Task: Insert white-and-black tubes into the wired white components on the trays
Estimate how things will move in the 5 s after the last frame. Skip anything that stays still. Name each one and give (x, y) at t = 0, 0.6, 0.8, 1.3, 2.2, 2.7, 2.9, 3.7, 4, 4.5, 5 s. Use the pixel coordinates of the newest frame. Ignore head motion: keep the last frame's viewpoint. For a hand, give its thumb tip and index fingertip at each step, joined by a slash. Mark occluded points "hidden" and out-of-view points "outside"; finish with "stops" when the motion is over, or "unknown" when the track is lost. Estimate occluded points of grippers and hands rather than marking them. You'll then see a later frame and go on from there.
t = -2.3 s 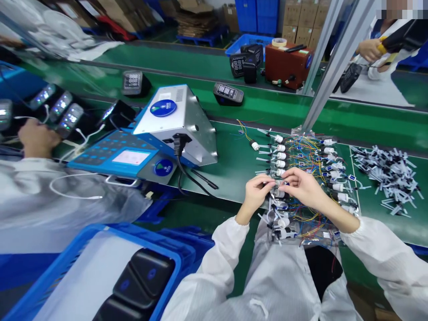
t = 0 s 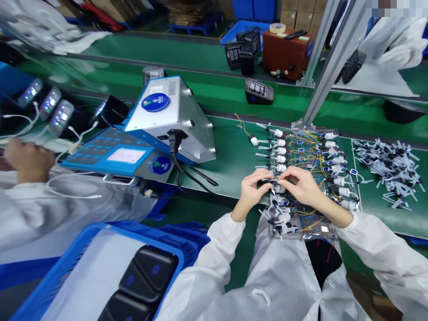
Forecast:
white pump with wires and tube: (279, 188) (280, 179) stops
white pump with wires and tube: (281, 169) (274, 168) (258, 166) (232, 135) (284, 170) (281, 169) stops
left hand: (267, 181)/(268, 177) (269, 158)/(267, 159) (223, 131)/(238, 139) unknown
right hand: (280, 180)/(281, 181) (314, 162)/(310, 161) (306, 167)/(301, 163) (278, 176)/(277, 168) (415, 143)/outside (282, 167)/(280, 162) (282, 167)/(282, 165) (282, 169)/(284, 170) stops

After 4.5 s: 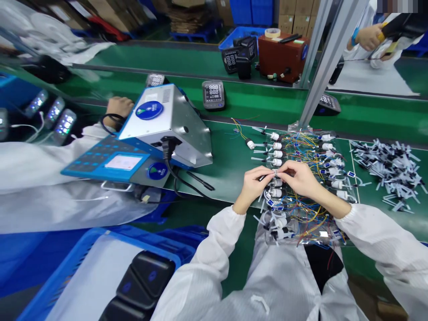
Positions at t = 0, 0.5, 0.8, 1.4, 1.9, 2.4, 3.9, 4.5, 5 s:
white pump with wires and tube: (277, 162) (277, 162) (277, 162) (277, 163) (241, 138) (126, 110) (275, 163) stops
left hand: (274, 175)/(275, 174) (274, 176)/(276, 176) (276, 176)/(277, 176) (266, 163)/(264, 160) (198, 108)/(215, 110) unknown
right hand: (277, 173)/(277, 175) (278, 174)/(279, 176) (278, 174)/(278, 177) (284, 177)/(283, 180) (302, 152)/(296, 145) (294, 134)/(295, 137) (278, 160)/(278, 158) (278, 160)/(279, 161) (276, 161)/(278, 164)

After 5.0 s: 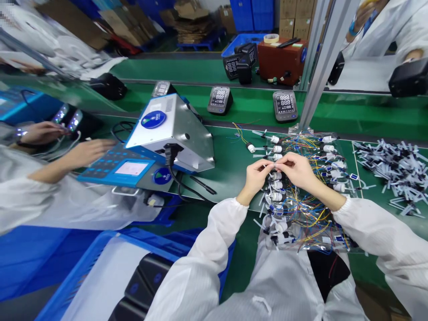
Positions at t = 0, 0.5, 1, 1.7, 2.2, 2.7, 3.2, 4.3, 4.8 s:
white pump with wires and tube: (278, 157) (278, 157) (278, 157) (260, 124) (258, 120) (288, 149) (288, 150) (289, 147) (271, 114)
left hand: (274, 165)/(275, 166) (276, 169)/(276, 169) (260, 161)/(260, 158) (233, 100)/(238, 100) (225, 84)/(234, 89) (301, 158)/(304, 151) (303, 156)/(301, 156) (305, 151)/(302, 154) (319, 61)/(302, 82)
right hand: (276, 165)/(277, 168) (279, 168)/(280, 170) (280, 168)/(280, 169) (316, 139)/(316, 133) (308, 160)/(300, 153) (311, 155)/(310, 150) (305, 152)/(303, 153) (310, 151)/(310, 150) (288, 146)/(286, 127)

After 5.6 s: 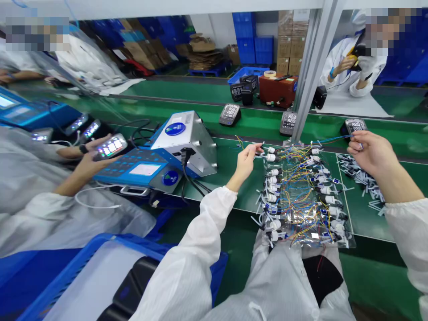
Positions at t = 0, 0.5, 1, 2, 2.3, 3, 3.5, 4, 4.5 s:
white pump with wires and tube: (271, 157) (270, 163) (268, 162) (269, 164) (269, 165) (270, 164) (273, 166) stops
white pump with wires and tube: (273, 158) (273, 158) (273, 158) (273, 158) (273, 158) (273, 158) (274, 157) (273, 136) (264, 99)
left hand: (254, 146)/(261, 145) (263, 159)/(263, 160) (265, 160)/(265, 160) (266, 161)/(267, 163) (268, 163)/(268, 164) (265, 163)/(267, 162) (265, 158)/(265, 157) (265, 128)/(267, 129) (250, 75)/(258, 76)
right hand: (355, 135)/(358, 136) (324, 127)/(321, 123) (267, 156)/(268, 156) (267, 159)/(269, 159) (267, 163)/(268, 163) (268, 163)/(270, 164) (284, 172)/(282, 174) (278, 142)/(276, 143) (302, 134)/(300, 126)

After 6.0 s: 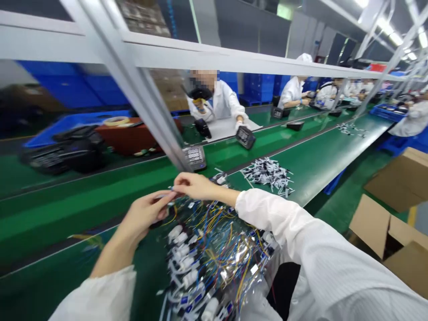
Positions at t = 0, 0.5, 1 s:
white pump with wires and tube: (158, 217) (163, 209) (161, 212)
right hand: (168, 192)/(175, 189) (174, 192)/(180, 190) (179, 194)/(181, 193)

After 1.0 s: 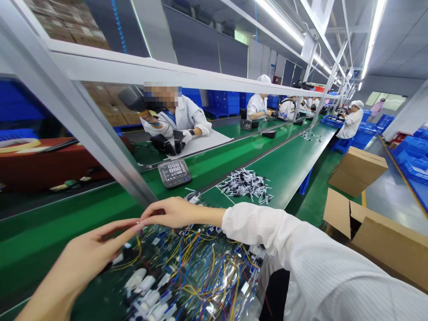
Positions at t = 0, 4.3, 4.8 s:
white pump with wires and tube: (115, 254) outside outside
right hand: (142, 225)/(145, 223) (273, 205)/(273, 210) (271, 205)/(270, 212)

